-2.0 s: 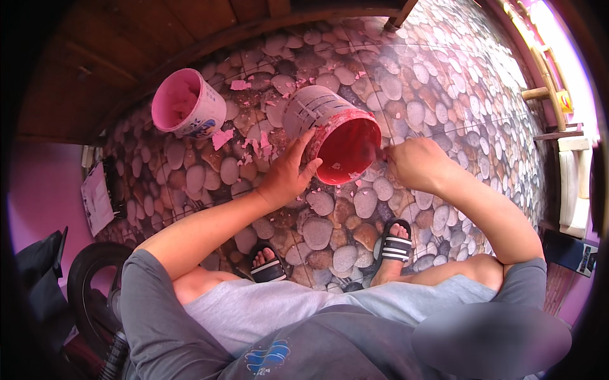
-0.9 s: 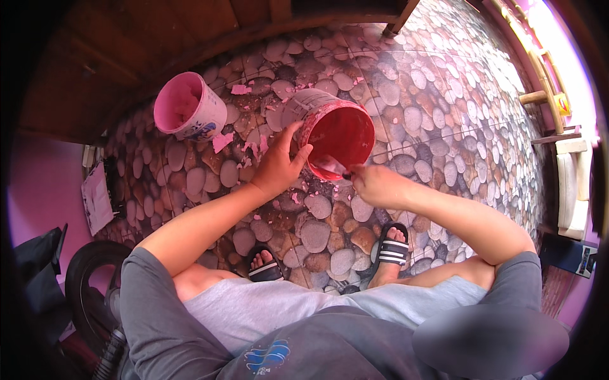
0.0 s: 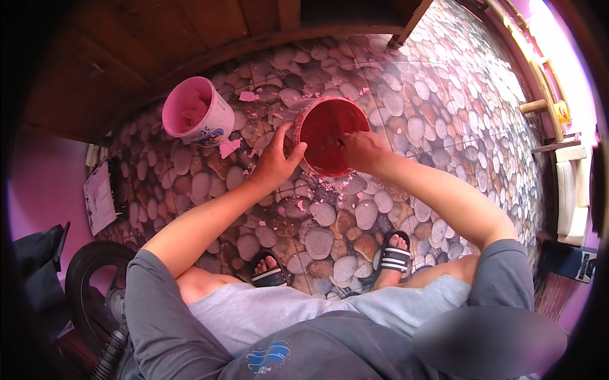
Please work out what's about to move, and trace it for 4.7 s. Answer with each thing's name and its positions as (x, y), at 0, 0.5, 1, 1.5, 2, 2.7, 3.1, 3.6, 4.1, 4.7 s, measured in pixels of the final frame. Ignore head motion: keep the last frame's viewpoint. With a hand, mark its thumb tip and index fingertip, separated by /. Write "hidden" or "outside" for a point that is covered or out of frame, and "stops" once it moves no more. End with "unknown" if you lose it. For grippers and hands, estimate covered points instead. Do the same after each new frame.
white paint bucket with red interior: (331, 136) (283, 73) (283, 113) (290, 120) (314, 122) (316, 157) (321, 157) (318, 160) (321, 159) (323, 157)
putty knife with black handle: (341, 142) (376, 117) (392, 136) (396, 120) (388, 119) (335, 144) (328, 142) (319, 144) (327, 154) (317, 148)
left hand: (305, 147)/(292, 123) (276, 107)/(258, 93) (281, 161)/(284, 152) (284, 169)/(289, 161) (282, 136)/(276, 135) (283, 144)/(276, 132) (295, 140)/(296, 122) (291, 144)/(292, 127) (293, 141)/(293, 124) (296, 141)/(296, 125)
right hand: (347, 149)/(347, 146) (407, 125)/(395, 119) (417, 143)/(407, 134) (420, 131)/(412, 123) (416, 125)/(403, 108) (348, 157)/(345, 152) (337, 159)/(332, 148) (335, 162)/(327, 145) (342, 161)/(337, 144) (328, 162)/(322, 149)

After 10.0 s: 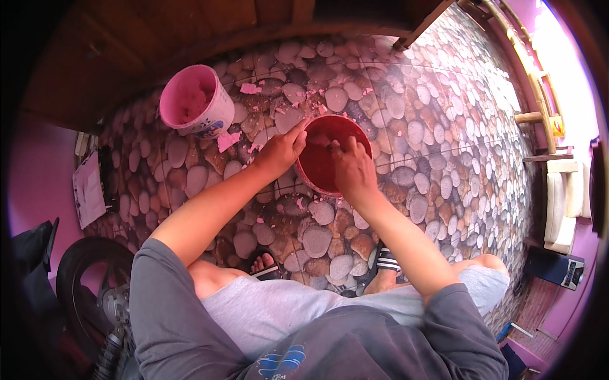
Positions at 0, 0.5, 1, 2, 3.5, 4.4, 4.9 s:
white paint bucket with red interior: (332, 155) (333, 151) (331, 153) (325, 154) (320, 150) (324, 157) (315, 156)
putty knife with black handle: (331, 144) (331, 136) (329, 138) (320, 141) (314, 148) (325, 158) (319, 165)
left hand: (304, 135)/(304, 119) (306, 132)/(307, 117) (304, 132)/(308, 116) (303, 132)/(301, 114) (294, 126)/(293, 121) (312, 124)/(302, 118) (298, 122)/(289, 131)
right hand: (338, 155)/(336, 147) (339, 146)/(339, 140) (336, 140)/(333, 138) (327, 140)/(324, 132) (308, 141)/(312, 140) (324, 133)/(327, 139) (313, 152)/(317, 154)

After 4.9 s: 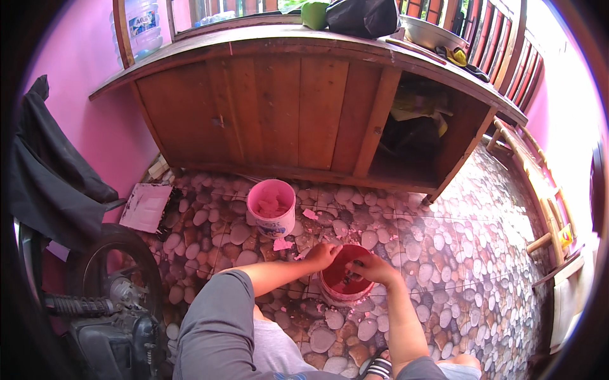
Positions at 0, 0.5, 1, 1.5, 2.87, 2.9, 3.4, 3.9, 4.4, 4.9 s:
white paint bucket with red interior: (346, 275) (343, 277) (344, 276) (346, 277) (338, 220) (332, 209) (272, 177) (272, 178) (306, 209) (321, 272)
putty knife with black handle: (348, 278) (339, 272) (338, 279) (344, 278) (380, 221) (386, 215) (367, 215) (361, 215) (408, 189) (361, 248)
left hand: (342, 247)/(334, 252) (335, 247)/(332, 245) (336, 249)/(330, 252) (339, 249)/(334, 251) (323, 197)/(313, 196) (316, 183)/(304, 182) (275, 217)/(276, 211) (279, 216)/(278, 212) (274, 210)/(267, 213) (299, 278)/(293, 279)
right hand: (347, 267)/(349, 271) (346, 255)/(348, 262) (339, 267)/(341, 271) (340, 278)/(343, 281) (416, 217)/(405, 218) (428, 211)/(415, 210) (404, 211)/(392, 213) (399, 210)/(387, 212) (431, 213)/(424, 208) (375, 254)/(377, 245)

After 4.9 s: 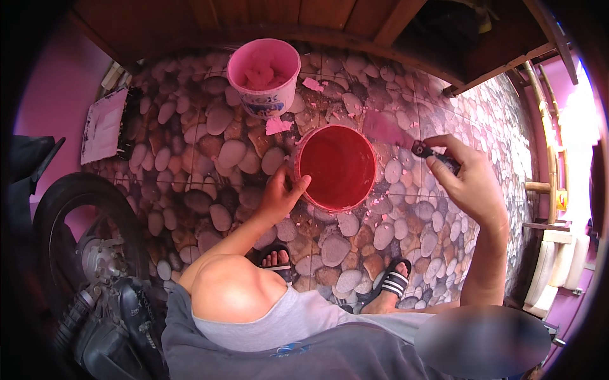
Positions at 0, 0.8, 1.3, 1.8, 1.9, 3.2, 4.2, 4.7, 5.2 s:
putty knife with black handle: (414, 145) (333, 158) (329, 159) (320, 165) (328, 160) (323, 154) (326, 155) (321, 162) (322, 161)
left hand: (306, 178)/(296, 178) (296, 154)/(295, 136) (300, 153)/(300, 135) (299, 154)/(299, 135) (298, 153)/(298, 135) (296, 152)/(297, 134) (300, 147)/(303, 130) stops
right hand: (437, 159)/(436, 145) (340, 164)/(335, 159) (332, 176)/(331, 177) (324, 181)/(324, 186) (330, 175)/(330, 179) (324, 157)/(320, 151) (326, 158)/(321, 151) (325, 173)/(325, 173) (324, 178)/(325, 179)

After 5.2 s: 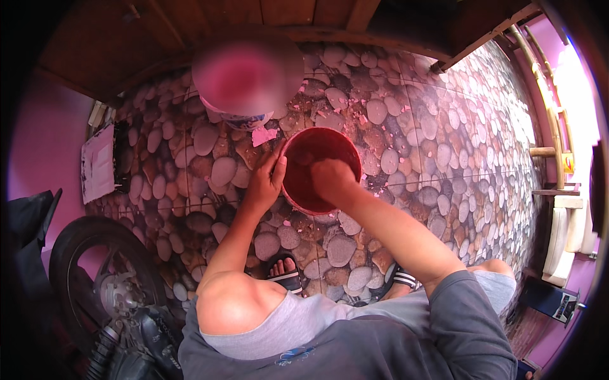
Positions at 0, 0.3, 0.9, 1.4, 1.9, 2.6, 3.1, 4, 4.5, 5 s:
white paint bucket with red interior: (320, 171) (320, 171) (320, 169) (322, 168) (321, 170) (302, 183) (230, 177) (158, 47) (263, 207) (277, 196)
putty knife with black handle: (312, 164) (307, 172) (312, 160) (312, 161) (313, 163) (315, 165) (322, 168) (363, 98) (322, 171) (284, 177)
left hand: (283, 159)/(284, 141) (284, 159)/(284, 141) (284, 158)/(284, 141) (286, 158)/(286, 140) (287, 158)/(287, 139) (284, 150)/(285, 134) (190, 165)/(175, 161) (197, 98)/(180, 95) (220, 201)/(215, 204) (245, 176)/(242, 169)
right hand: (317, 181)/(319, 182) (319, 182)/(315, 180) (318, 173)/(319, 175) (311, 178)/(313, 181) (322, 176)/(323, 178) (329, 175)/(331, 177) (359, 182)/(340, 154) (385, 116)/(374, 101) (348, 177)/(340, 159) (294, 194)/(293, 189)

